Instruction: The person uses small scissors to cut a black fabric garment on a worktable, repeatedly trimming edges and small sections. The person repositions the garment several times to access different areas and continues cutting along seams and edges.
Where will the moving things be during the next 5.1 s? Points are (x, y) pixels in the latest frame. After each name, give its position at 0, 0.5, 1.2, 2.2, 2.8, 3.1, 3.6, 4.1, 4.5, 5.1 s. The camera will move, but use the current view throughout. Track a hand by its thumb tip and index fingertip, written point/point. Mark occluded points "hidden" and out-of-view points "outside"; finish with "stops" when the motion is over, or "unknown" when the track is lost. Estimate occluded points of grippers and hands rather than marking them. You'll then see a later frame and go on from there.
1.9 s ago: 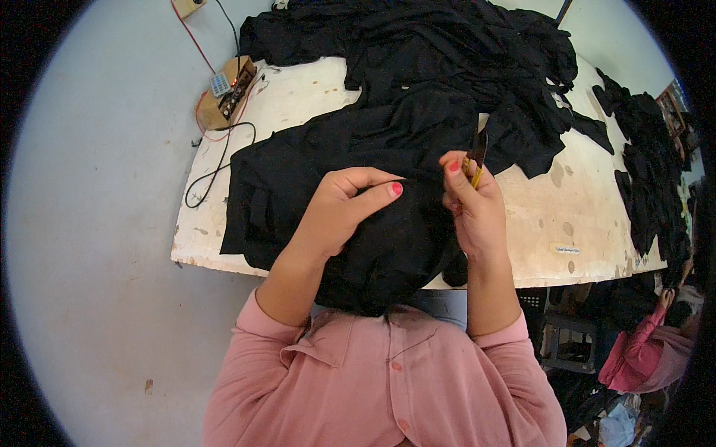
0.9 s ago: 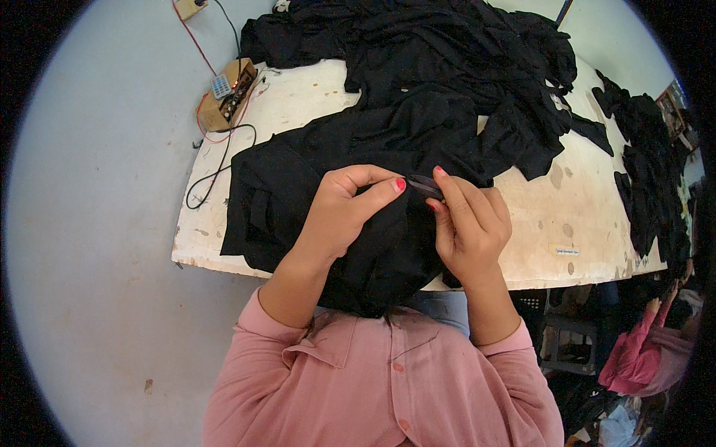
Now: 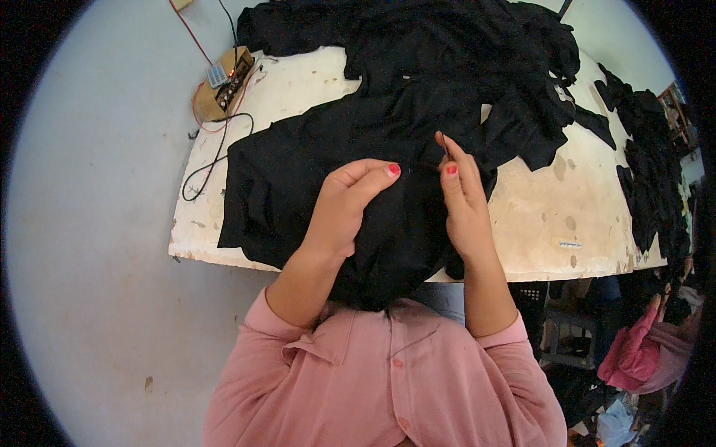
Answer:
small yellow-handled thread snips: (447, 159) (429, 178) (464, 184) (431, 182) (444, 192) (442, 204) (434, 205) (442, 198) (448, 218) (478, 189)
black garment: (377, 201) (379, 202) (379, 204) (380, 204) (387, 207) (387, 214) stops
left hand: (390, 170)/(400, 171) (395, 166)/(402, 165) (397, 170)/(404, 169) (387, 170)/(402, 171) (396, 184)/(396, 167) (394, 203)/(404, 182) (393, 209)/(401, 185) (397, 197)/(396, 180) (400, 191)/(400, 185) (404, 189)/(405, 182)
right hand: (439, 161)/(441, 140) (428, 186)/(438, 158) (429, 177)/(444, 148) (427, 192)/(428, 162) (445, 196)/(428, 179) (448, 209)/(433, 191) (438, 211)/(423, 197) (443, 206)/(431, 187) (414, 196)/(414, 177) (439, 184)/(433, 181)

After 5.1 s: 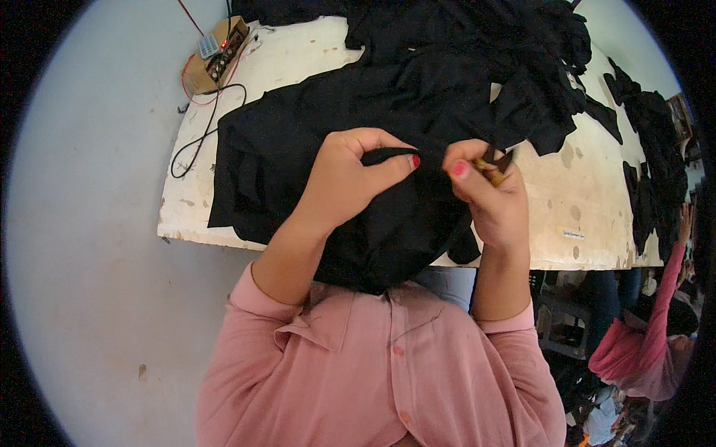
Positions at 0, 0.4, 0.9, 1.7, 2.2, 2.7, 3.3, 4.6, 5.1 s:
small yellow-handled thread snips: (492, 171) (461, 168) (484, 180) (456, 163) (442, 163) (444, 161) (487, 159) (559, 163) (474, 153)
black garment: (386, 194) (384, 186) (384, 186) (386, 186) (390, 187) (390, 187) (390, 184) (388, 173) (397, 171)
left hand: (410, 165)/(410, 158) (400, 142)/(417, 149) (408, 139)/(415, 147) (413, 141)/(419, 151) (417, 140)/(424, 151) (418, 143)/(428, 150) (417, 139)/(425, 148) (362, 111)/(366, 122) (399, 126)/(398, 100)
right hand: (450, 163)/(443, 159) (419, 168)/(427, 150) (457, 171)/(471, 142) (448, 172)/(460, 132) (443, 173)/(448, 132) (445, 171)/(449, 133) (451, 160)/(459, 128) (537, 147)/(523, 139) (435, 151)/(441, 121)

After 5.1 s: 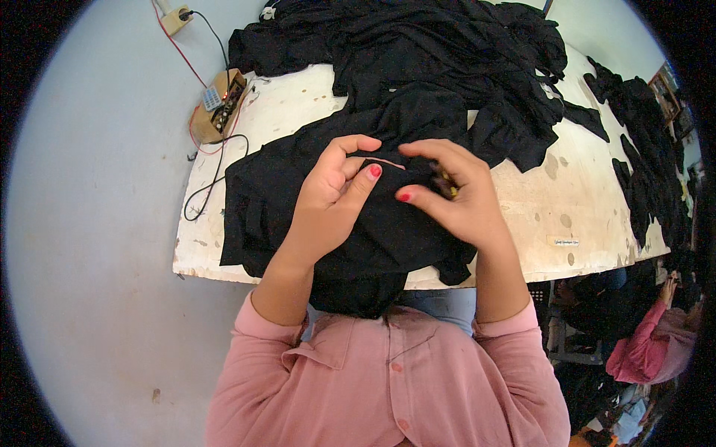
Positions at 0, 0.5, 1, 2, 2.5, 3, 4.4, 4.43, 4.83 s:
small yellow-handled thread snips: (445, 182) (449, 182) (457, 177) (454, 153) (454, 179) (451, 195) (425, 182) (425, 182) (430, 179)
left hand: (375, 167)/(374, 144) (401, 178)/(387, 149) (396, 178)/(398, 179) (354, 159)/(373, 155) (353, 155)/(369, 164) (381, 169)/(369, 157) (387, 175)/(377, 173) stops
right hand: (410, 185)/(412, 158) (427, 163)/(428, 158) (434, 163)/(427, 176) (428, 167)/(441, 131) (415, 181)/(422, 177) (424, 179)/(425, 160) (429, 193)/(428, 161) (430, 193)/(428, 161) (432, 189)/(433, 154)

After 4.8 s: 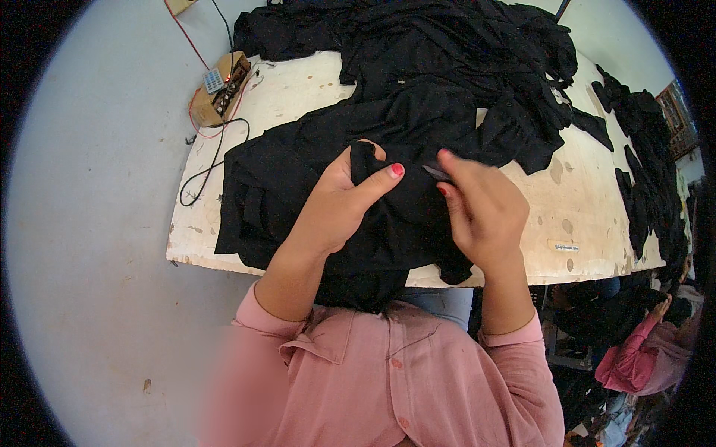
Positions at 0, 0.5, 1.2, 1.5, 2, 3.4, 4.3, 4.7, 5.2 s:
small yellow-handled thread snips: (441, 175) (490, 178) (498, 171) (446, 203) (459, 177) (476, 180) (442, 179) (434, 183) (486, 186)
black garment: (383, 206) (378, 199) (380, 206) (385, 215) (381, 233) (378, 206) (380, 213) (379, 215) (377, 202)
left hand: (398, 167)/(388, 163) (343, 152)/(330, 148) (407, 183)/(406, 170) (408, 185)/(409, 171) (412, 195)/(402, 188) (401, 179)/(385, 177) (402, 179)/(416, 141) (399, 180)/(414, 139) (349, 152)/(349, 133)
right hand: (441, 186)/(445, 150) (456, 190)/(461, 183) (471, 175)/(469, 159) (428, 191)/(428, 172) (439, 166)/(428, 174) (430, 181)/(430, 182) (440, 191)/(441, 158) (441, 195)/(438, 168) (450, 199)/(452, 189)

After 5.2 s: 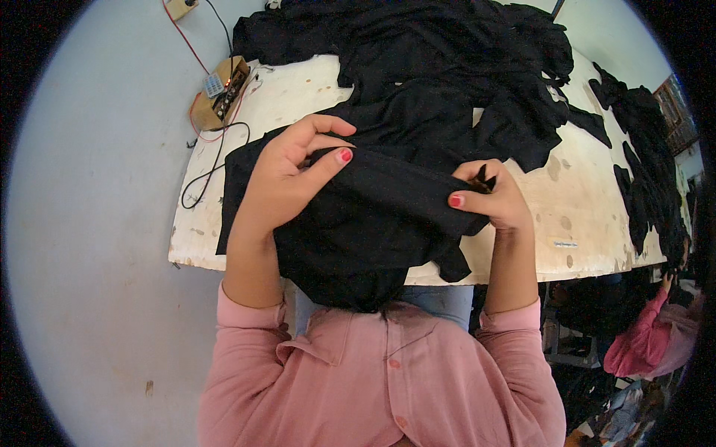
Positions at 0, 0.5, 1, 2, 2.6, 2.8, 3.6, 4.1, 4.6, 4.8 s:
small yellow-handled thread snips: (482, 183) (477, 173) (511, 177) (512, 167) (476, 181) (477, 179) (470, 187) (446, 187) (432, 188) (431, 186)
black garment: (375, 201) (375, 199) (375, 192) (384, 204) (383, 207) (383, 213) (376, 221) (375, 211) stops
left hand: (347, 152)/(346, 134) (361, 160)/(359, 129) (327, 143)/(318, 140) (407, 174)/(406, 159) (397, 176)/(401, 163) (404, 184)/(404, 178) (405, 198)/(398, 192) (397, 175)/(408, 176) (402, 177)/(411, 183) (397, 173)/(410, 177)
right hand: (447, 197)/(449, 187) (446, 180)/(442, 177) (478, 191)/(478, 181) (477, 155)/(477, 145) (446, 169)/(447, 160) (446, 171)/(443, 171) (438, 189)/(432, 165) (439, 199)/(445, 155) (435, 197)/(433, 164) (436, 194)/(433, 163)

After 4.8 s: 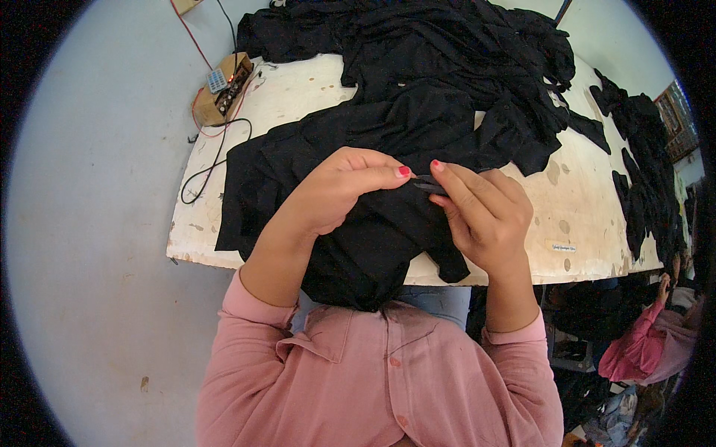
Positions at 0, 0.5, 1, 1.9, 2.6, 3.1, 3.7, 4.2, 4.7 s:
small yellow-handled thread snips: (434, 187) (429, 187) (478, 202) (467, 201) (482, 193) (450, 182) (431, 183) (426, 182) (483, 187)
left hand: (401, 173)/(413, 177) (402, 173)/(413, 178) (407, 172)/(416, 180) (394, 170)/(403, 177) (398, 169)/(401, 175) (400, 170)/(412, 177) (400, 169)/(411, 175) (398, 168)/(410, 172) (339, 152)/(340, 159)
right hand: (438, 194)/(437, 164) (443, 194)/(435, 170) (437, 198)/(445, 167) (430, 186)/(437, 158) (446, 187)/(444, 172) (445, 194)/(447, 146) (441, 193)/(432, 160) (446, 192)/(434, 163) (461, 210)/(450, 192)

